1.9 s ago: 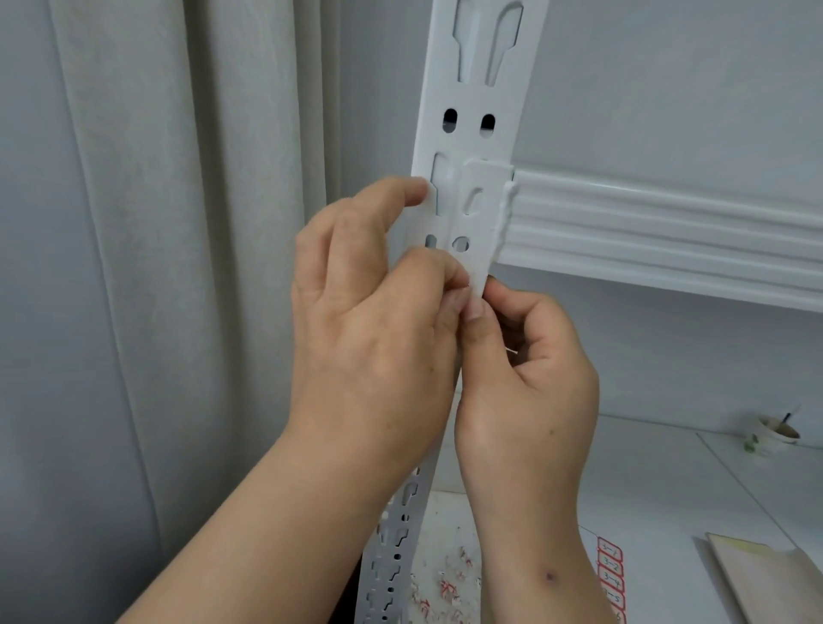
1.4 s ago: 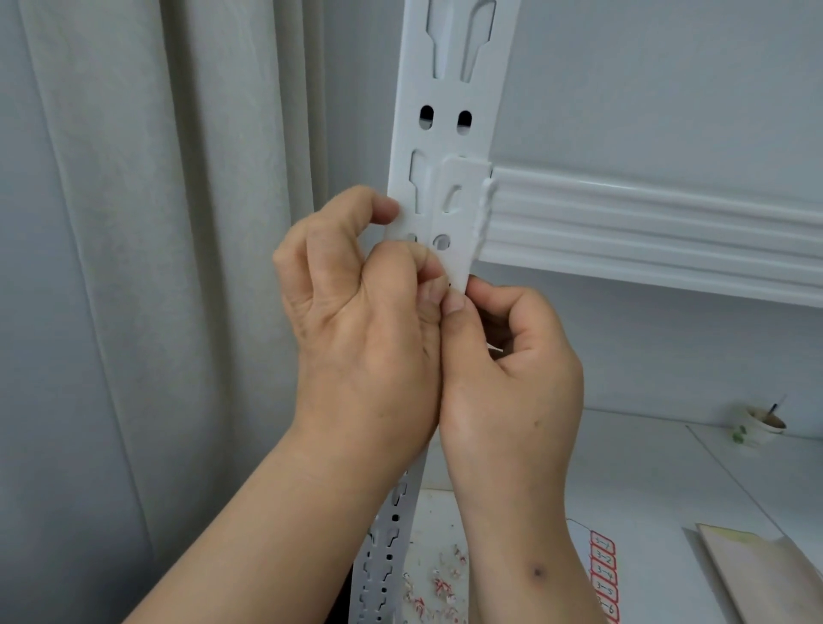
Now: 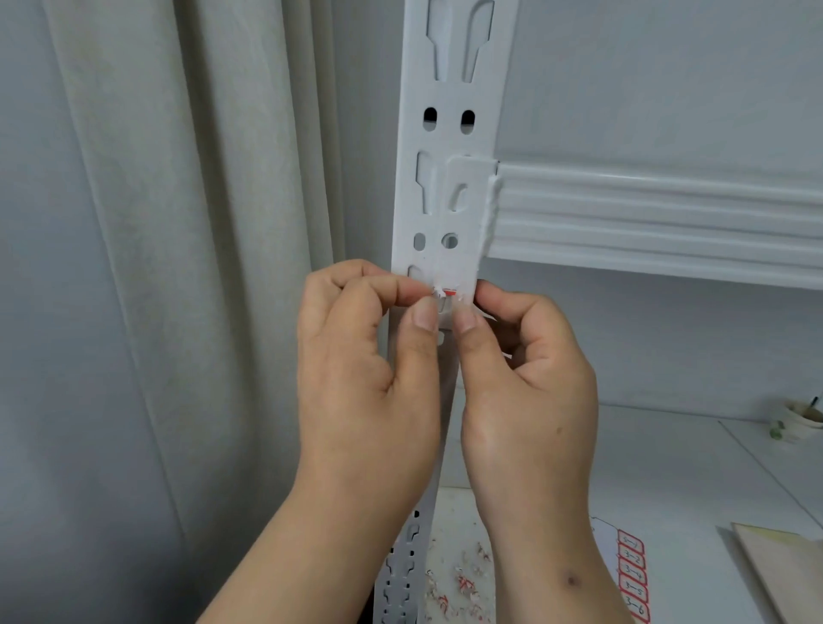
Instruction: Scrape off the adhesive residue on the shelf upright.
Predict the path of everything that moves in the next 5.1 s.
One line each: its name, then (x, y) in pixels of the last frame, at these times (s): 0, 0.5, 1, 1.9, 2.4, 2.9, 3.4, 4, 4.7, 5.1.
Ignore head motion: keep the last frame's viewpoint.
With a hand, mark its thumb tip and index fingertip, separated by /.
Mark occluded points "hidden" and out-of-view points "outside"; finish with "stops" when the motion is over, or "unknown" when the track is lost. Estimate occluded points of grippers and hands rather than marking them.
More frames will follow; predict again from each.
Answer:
left hand: (423, 301)/(437, 299) (416, 310)/(438, 306) (426, 318)/(449, 304) (422, 325)/(438, 306) (426, 329)/(443, 305) (425, 328)/(443, 301) (426, 329)/(445, 302) (428, 328)/(450, 303) (428, 328)/(452, 305) (430, 328)/(454, 309)
right hand: (460, 297)/(462, 286) (440, 277)/(455, 290) (452, 278)/(452, 282) (449, 285)/(453, 288) (467, 292)/(452, 303) (457, 287)/(455, 289) (475, 294)/(456, 299) (475, 292)/(457, 304) (470, 293)/(457, 306) (462, 287)/(455, 297)

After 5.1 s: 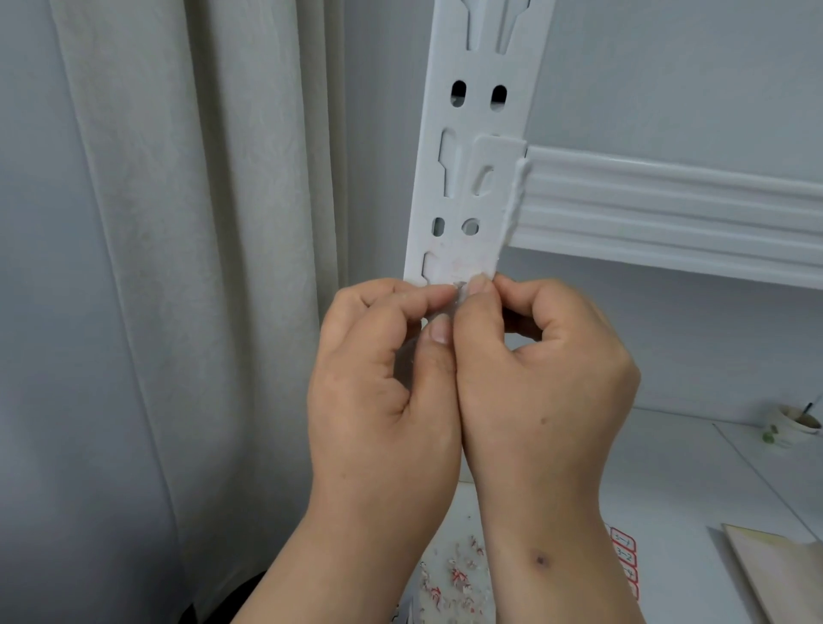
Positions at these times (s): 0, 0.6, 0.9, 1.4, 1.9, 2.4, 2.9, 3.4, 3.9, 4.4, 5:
red and white sticker scrap: hidden (495, 284) (504, 332) (495, 424) (508, 465) (508, 470) (508, 464) (503, 470) (499, 476) (501, 468) (492, 469)
left hand: (445, 318)/(472, 299) (448, 317)/(464, 309) (438, 318)/(447, 323) (492, 440)/(496, 438) (523, 471)/(543, 483) (504, 465)/(520, 463) (511, 476)/(509, 490) (528, 483)/(521, 490) (497, 479)/(499, 496) (510, 504)/(510, 474) (492, 458)/(495, 501)
right hand: (481, 276)/(472, 287) (499, 293)/(486, 308) (512, 334)/(491, 349) (488, 438)/(486, 421) (523, 504)/(504, 461) (503, 489)/(498, 458) (589, 505)/(559, 496) (594, 490)/(538, 488) (580, 494)/(539, 486) (565, 494)/(534, 497) (503, 498)/(489, 472)

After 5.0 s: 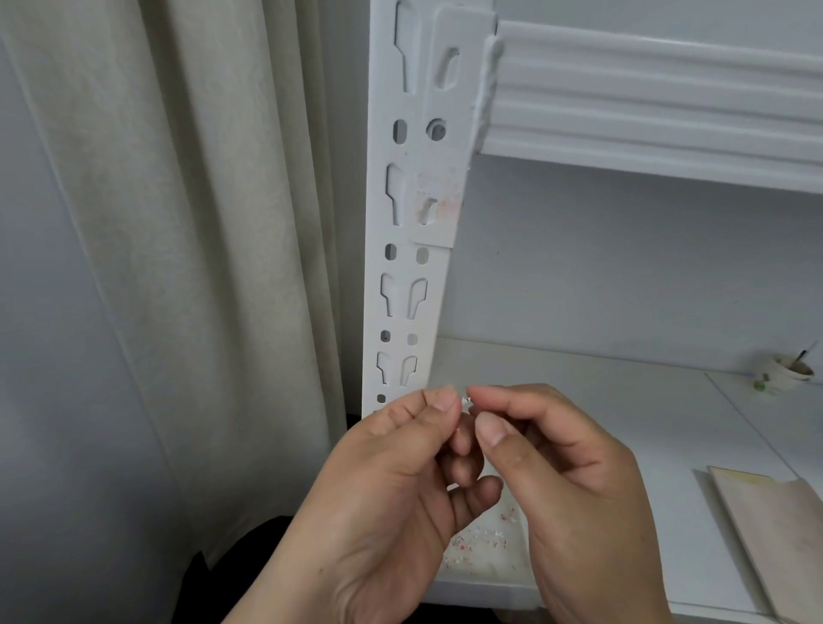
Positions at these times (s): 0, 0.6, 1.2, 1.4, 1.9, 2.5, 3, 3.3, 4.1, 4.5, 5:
red and white sticker scrap: (465, 401) (456, 408) (466, 402) (461, 409) (458, 409) (475, 403) (488, 395) (496, 395) (504, 395) (513, 402) (524, 409)
left hand: (467, 391)/(469, 432) (463, 392)/(471, 415) (462, 392)/(467, 428) (467, 412)/(463, 433) (482, 427)/(471, 433) (463, 414)/(487, 420) (458, 410)/(500, 398) (457, 404)/(499, 397) (461, 401)/(500, 402) (463, 411)/(508, 410) (462, 414)/(489, 416)
right hand: (477, 429)/(462, 402) (456, 436)/(449, 411) (453, 415)/(454, 405) (452, 423)/(446, 393) (461, 419)/(449, 408) (479, 412)/(464, 395) (548, 380)/(534, 392) (500, 400)/(497, 380) (530, 402)/(506, 389) (487, 400)/(487, 404) (538, 402)/(530, 412)

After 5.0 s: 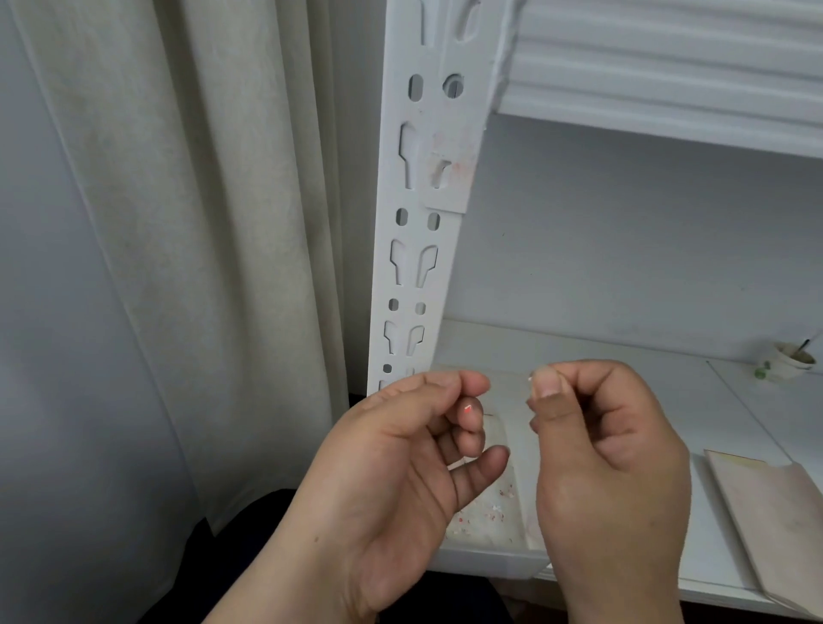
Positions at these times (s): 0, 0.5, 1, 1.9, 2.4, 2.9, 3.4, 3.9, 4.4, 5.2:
red and white sticker scrap: (531, 377) (489, 381) (534, 386) hidden hidden hidden hidden (496, 422) (496, 424) (510, 428)
left hand: (469, 381)/(496, 382) (466, 387)/(498, 374) (453, 386)/(486, 375) (462, 425)/(497, 421) (467, 429)/(498, 424) (474, 436)/(501, 439) (469, 436)/(491, 437) (474, 441)/(495, 444) (475, 446)/(491, 445) (482, 448)/(495, 446)
right hand: (546, 370)/(537, 380) (490, 389)/(482, 386) (544, 370)/(520, 395) (522, 412)/(496, 403) (513, 415)/(493, 397) (505, 411)/(496, 411) (513, 401)/(492, 411) (495, 424)/(487, 418) (498, 424)/(482, 426) (494, 437)/(497, 435)

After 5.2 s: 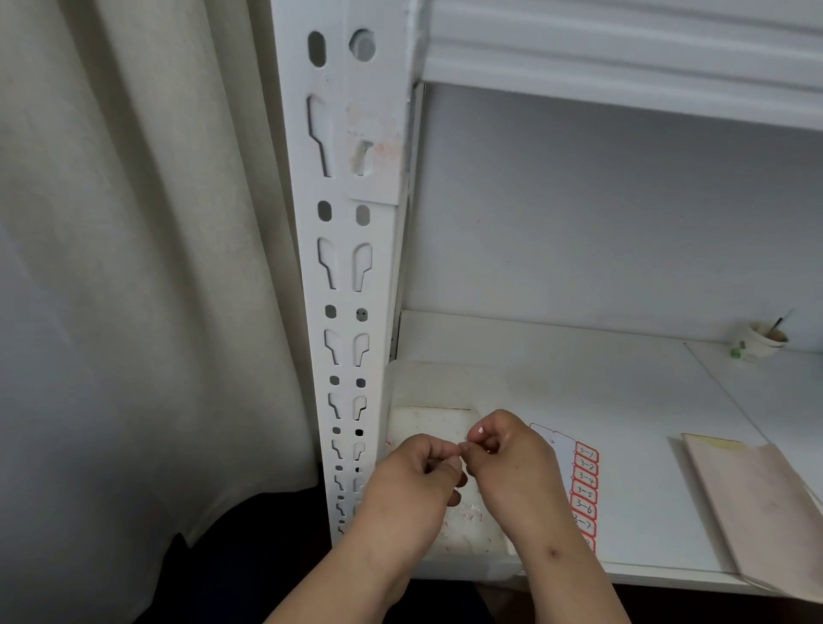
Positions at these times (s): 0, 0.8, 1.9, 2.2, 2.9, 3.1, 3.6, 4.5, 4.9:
left hand: (451, 455)/(465, 452) (450, 451)/(460, 449) (453, 381)/(456, 385) (407, 273)/(408, 290) (372, 152)/(318, 33) (361, 140)/(321, 40) (372, 152)/(333, 48) (377, 158)/(338, 55) (373, 134)/(338, 63)
right hand: (464, 441)/(467, 438) (474, 442)/(457, 419) (465, 364)/(462, 376) (442, 268)/(431, 311) (392, 131)/(388, 132) (387, 127)/(384, 144) (390, 132)/(380, 144) (394, 137)/(380, 144) (393, 124)/(372, 154)

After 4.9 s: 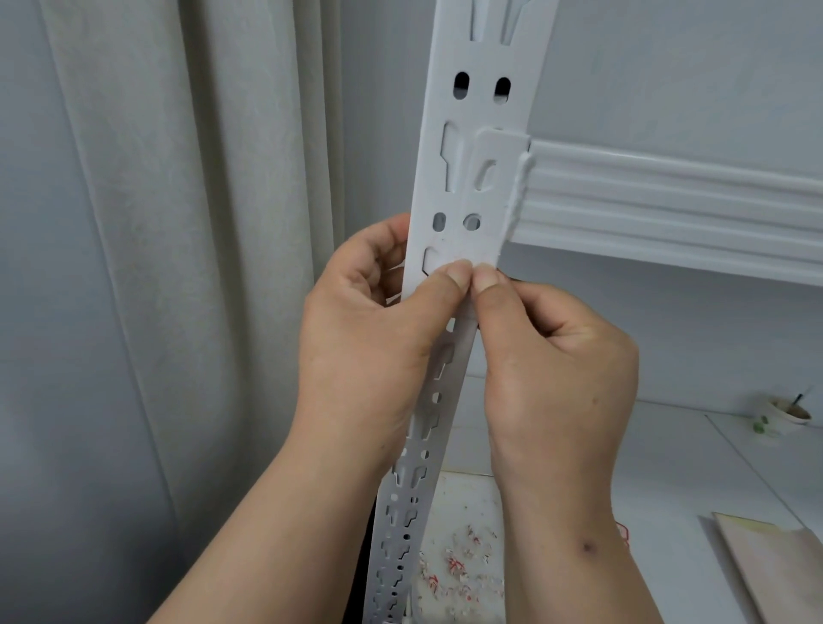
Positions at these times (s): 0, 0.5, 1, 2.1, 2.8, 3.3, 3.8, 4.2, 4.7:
right hand: (483, 263)/(465, 282) (487, 253)/(471, 306) (484, 262)/(473, 315) (487, 264)/(473, 326) (479, 274)/(459, 292) (483, 274)/(461, 313) (481, 260)/(463, 288) (479, 253)/(462, 290) (479, 267)/(465, 283)

